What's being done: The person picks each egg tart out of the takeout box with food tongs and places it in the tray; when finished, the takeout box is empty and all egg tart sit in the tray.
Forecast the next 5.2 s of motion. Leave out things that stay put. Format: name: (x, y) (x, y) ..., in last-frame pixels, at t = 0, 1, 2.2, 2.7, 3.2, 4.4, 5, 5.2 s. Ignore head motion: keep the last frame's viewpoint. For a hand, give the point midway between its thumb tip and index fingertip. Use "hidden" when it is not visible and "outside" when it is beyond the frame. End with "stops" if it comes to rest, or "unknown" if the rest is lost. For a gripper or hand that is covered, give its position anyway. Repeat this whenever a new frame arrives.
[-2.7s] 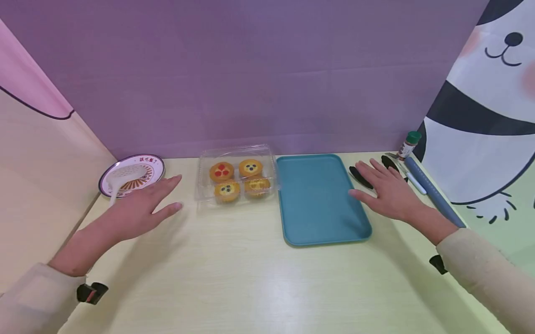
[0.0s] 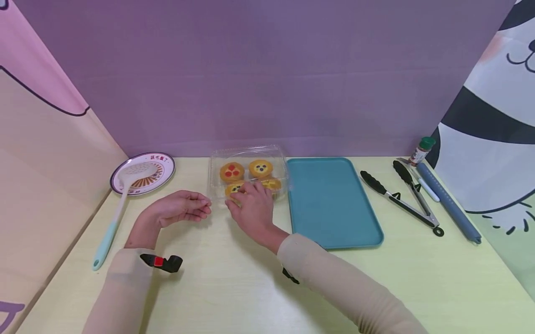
right hand: (221, 199) (222, 197) (221, 196) (220, 191) (220, 183) (218, 156) (212, 148) (211, 145)

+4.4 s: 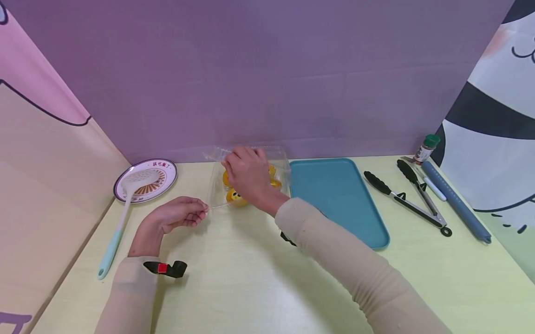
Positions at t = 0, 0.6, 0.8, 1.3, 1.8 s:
right hand: (219, 161) (212, 153) (211, 151) (212, 142) (215, 132)

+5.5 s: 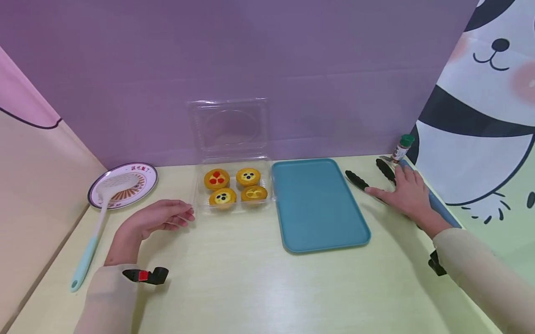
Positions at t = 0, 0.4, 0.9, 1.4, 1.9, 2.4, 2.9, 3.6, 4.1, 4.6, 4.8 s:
black-tipped metal food tongs: (388, 190) (388, 190) (390, 191) (390, 191) (388, 190) (388, 186) (373, 167) (300, 170) (278, 171) (267, 175) (261, 178)
right hand: (372, 177) (379, 185) (379, 187) (378, 186) (377, 187) (377, 183) (359, 163) (288, 172) (266, 172) (255, 174) (249, 176)

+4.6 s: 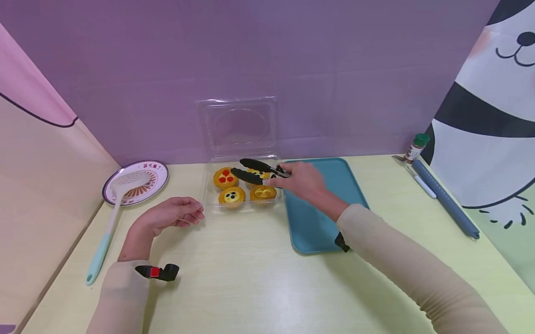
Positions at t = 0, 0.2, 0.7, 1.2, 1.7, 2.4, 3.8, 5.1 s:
black-tipped metal food tongs: (277, 175) (271, 178) (261, 175) (257, 177) (255, 176) (252, 176) (253, 176) (262, 170)
egg tart with red topping: (226, 178) (226, 178) (226, 178) (226, 178) (226, 178) (226, 178) (223, 176) (228, 167)
right hand: (264, 173) (258, 175) (248, 174) (245, 179) (243, 177) (241, 181) (240, 178) (249, 168)

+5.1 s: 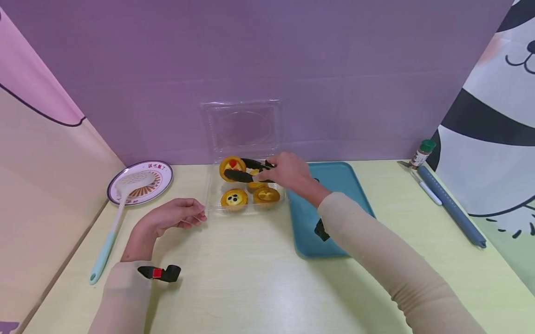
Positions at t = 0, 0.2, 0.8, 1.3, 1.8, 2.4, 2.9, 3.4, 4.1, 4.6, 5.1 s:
black-tipped metal food tongs: (267, 173) (270, 171) (294, 164) (316, 163) (337, 169) (342, 185) (338, 188) (337, 186) stops
egg tart with red topping: (232, 169) (235, 165) (258, 156) (279, 153) (301, 158) (308, 178) (304, 183) (303, 181) stops
right hand: (253, 170) (257, 167) (285, 160) (307, 161) (328, 167) (332, 181) (329, 185) (326, 184) (326, 181) stops

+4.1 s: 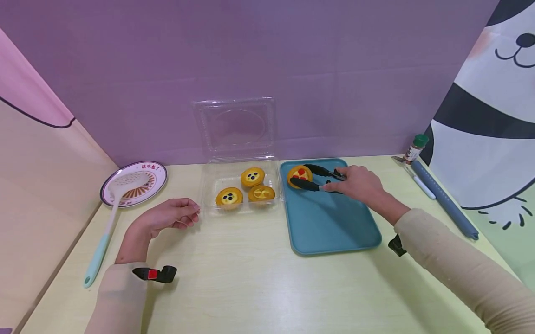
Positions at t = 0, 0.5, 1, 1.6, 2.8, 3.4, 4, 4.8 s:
black-tipped metal food tongs: (332, 181) (332, 179) (331, 179) (329, 179) (304, 171) (282, 173) (279, 174) (276, 175)
right hand: (321, 178) (322, 176) (321, 176) (319, 176) (296, 167) (270, 170) (266, 172) (264, 175)

